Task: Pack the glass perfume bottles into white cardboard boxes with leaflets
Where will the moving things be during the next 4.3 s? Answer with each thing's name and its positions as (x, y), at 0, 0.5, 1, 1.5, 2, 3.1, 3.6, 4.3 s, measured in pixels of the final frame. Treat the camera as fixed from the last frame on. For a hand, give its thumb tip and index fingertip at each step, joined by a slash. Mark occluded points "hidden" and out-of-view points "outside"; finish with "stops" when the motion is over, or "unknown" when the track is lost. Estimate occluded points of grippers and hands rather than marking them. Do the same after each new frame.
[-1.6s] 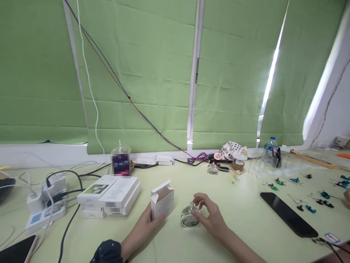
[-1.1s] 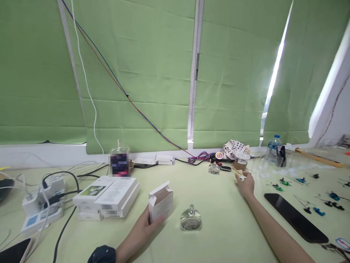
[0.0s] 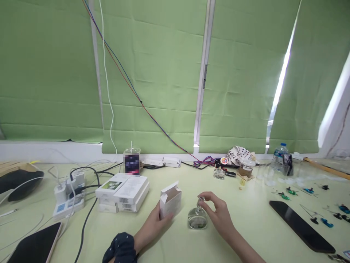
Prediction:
white cardboard perfume box: (171, 202) (171, 203) (171, 201) (172, 202) (171, 203) (167, 206) (164, 208) (161, 210)
round glass perfume bottle: (197, 218) (196, 219) (197, 217) (197, 218) (193, 208) (197, 215) stops
small clear perfume cap: (201, 200) (199, 208) (198, 208) (199, 209) (197, 198) (199, 204) stops
white folded paper insert: (172, 161) (172, 161) (172, 161) (172, 161) (172, 161) (169, 162) (175, 160) (162, 194)
left hand: (173, 213)/(172, 197) (173, 213)/(167, 193) (167, 209)/(172, 196) (168, 207)/(167, 195) (166, 208)/(164, 190) (162, 210)/(154, 202) (159, 211)/(151, 206) (159, 206)/(157, 192)
right hand: (201, 200)/(200, 199) (200, 209)/(197, 205) (200, 222)/(198, 205) (203, 223)/(198, 205) (198, 213)/(196, 196) (175, 167)/(174, 162) (181, 159)/(181, 160) (183, 182)/(183, 185)

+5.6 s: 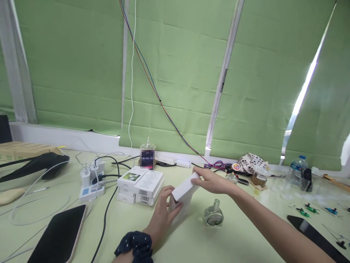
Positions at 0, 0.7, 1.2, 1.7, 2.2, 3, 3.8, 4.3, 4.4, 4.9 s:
white cardboard perfume box: (180, 205) (180, 206) (181, 206) (181, 207) (181, 207) (183, 207) (183, 206) (185, 209) stops
white folded paper insert: (185, 189) (183, 188) (183, 187) (180, 192) (181, 194) (184, 191) (187, 187) (185, 198) (186, 198) hidden
left hand: (178, 203)/(175, 192) (178, 201)/(177, 185) (179, 200)/(177, 187) (179, 201)/(177, 190) (179, 201)/(178, 191) (181, 201)/(178, 192) (180, 201)/(177, 191) (180, 204)/(177, 188) (180, 204)/(178, 190) (181, 209)/(179, 196)
right hand: (194, 179)/(197, 180) (191, 181)/(193, 181) (190, 180)/(191, 177) (186, 181)/(183, 177) (185, 181)/(181, 181) (184, 178)/(181, 178) (184, 183)/(179, 174) (188, 196)/(182, 196) (190, 195)/(186, 195) (189, 196)/(191, 197)

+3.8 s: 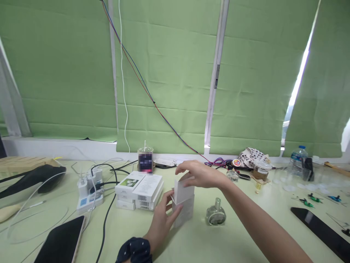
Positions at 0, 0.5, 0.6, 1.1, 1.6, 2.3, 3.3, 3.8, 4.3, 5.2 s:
white cardboard perfume box: (183, 209) (185, 212) (186, 212) (189, 211) (188, 209) (186, 209) (187, 211) (188, 209) (190, 207) (194, 211)
round glass perfume bottle: (215, 216) (215, 216) (215, 216) (215, 216) (215, 216) (205, 189) (187, 203) hidden hidden hidden
small clear perfume cap: (218, 203) hidden hidden hidden hidden (212, 180) hidden hidden hidden hidden
white folded paper insert: (184, 190) (184, 202) (185, 201) hidden hidden hidden hidden hidden hidden hidden
left hand: (179, 204)/(176, 193) (180, 207)/(176, 191) (179, 208)/(177, 193) (181, 212)/(178, 199) (181, 209)/(179, 195) (181, 207)/(178, 190) (182, 207)/(179, 194) (182, 208)/(184, 204) (183, 206)/(189, 197) (185, 202)/(190, 203)
right hand: (181, 186)/(176, 177) (188, 199)/(181, 199) (189, 197)/(185, 198) (189, 198)/(190, 199) (207, 192)/(207, 186) (207, 193)/(209, 175) (190, 198)/(184, 195) (194, 204)/(196, 196) (195, 205)/(192, 202) (200, 207)/(200, 203)

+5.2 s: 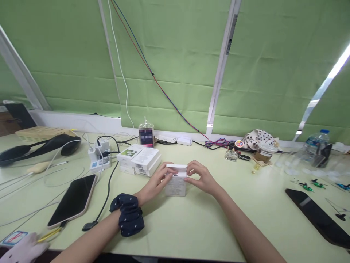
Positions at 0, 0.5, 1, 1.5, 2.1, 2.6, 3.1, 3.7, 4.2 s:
white cardboard perfume box: (176, 182) (181, 187) (183, 188) (182, 188) (179, 176) (138, 149) (125, 152) (129, 151) (129, 151)
left hand: (172, 174)/(177, 175) (176, 175)/(167, 174) (176, 175)/(179, 173) (172, 183)/(181, 175) (173, 188)/(174, 170) (160, 185)/(165, 179) (151, 177)/(154, 171) (164, 187)/(170, 183) (166, 188)/(172, 186)
right hand: (185, 179)/(187, 176) (187, 173)/(187, 173) (187, 176)/(186, 176) (186, 181)/(186, 179) (179, 171)/(185, 164) (145, 144)/(152, 143) (139, 143)/(144, 145) (168, 147)/(170, 139) (174, 143)/(173, 139)

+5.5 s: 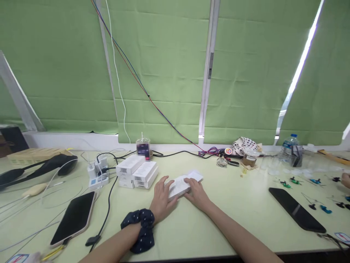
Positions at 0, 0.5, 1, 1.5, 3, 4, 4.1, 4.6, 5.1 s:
white cardboard perfume box with flower picture: (178, 187) (169, 184) (171, 205) (182, 181) (180, 181) (181, 179) stops
left hand: (174, 194)/(174, 182) (169, 181)/(171, 178) (168, 189)/(174, 196) (175, 185)/(169, 169) (180, 191)/(174, 173) (180, 192)/(176, 173) (181, 192)/(176, 173) (180, 192)/(177, 173) (179, 190)/(171, 172)
right hand: (186, 193)/(184, 181) (189, 192)/(188, 178) (190, 189)/(187, 174) (189, 184)/(194, 185) (188, 195)/(186, 187) (188, 194)/(188, 188) (189, 194)/(188, 189) (189, 193)/(188, 189) (188, 193)/(187, 193)

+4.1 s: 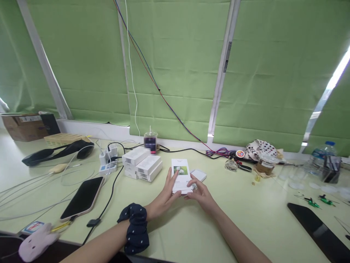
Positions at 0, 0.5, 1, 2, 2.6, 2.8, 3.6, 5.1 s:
white cardboard perfume box with flower picture: (181, 177) (181, 176) (180, 175) (170, 175) (170, 176) (170, 176) (170, 176) (167, 175)
white folded paper insert: (199, 175) (199, 175) (199, 175) (194, 178) (192, 186) (191, 185) (191, 187) (195, 182)
left hand: (180, 190)/(178, 170) (180, 190)/(178, 170) (179, 188)/(173, 168) (169, 181)/(164, 165) (187, 212)/(192, 209) (189, 213)/(194, 202) (188, 204)/(189, 190) (164, 174)/(159, 163)
right hand: (188, 194)/(189, 188) (189, 192)/(189, 188) (187, 192)/(187, 192) (193, 187)/(198, 176) (204, 178)/(206, 176) (199, 179)/(200, 176) (194, 182)/(192, 186) (194, 181)/(199, 172)

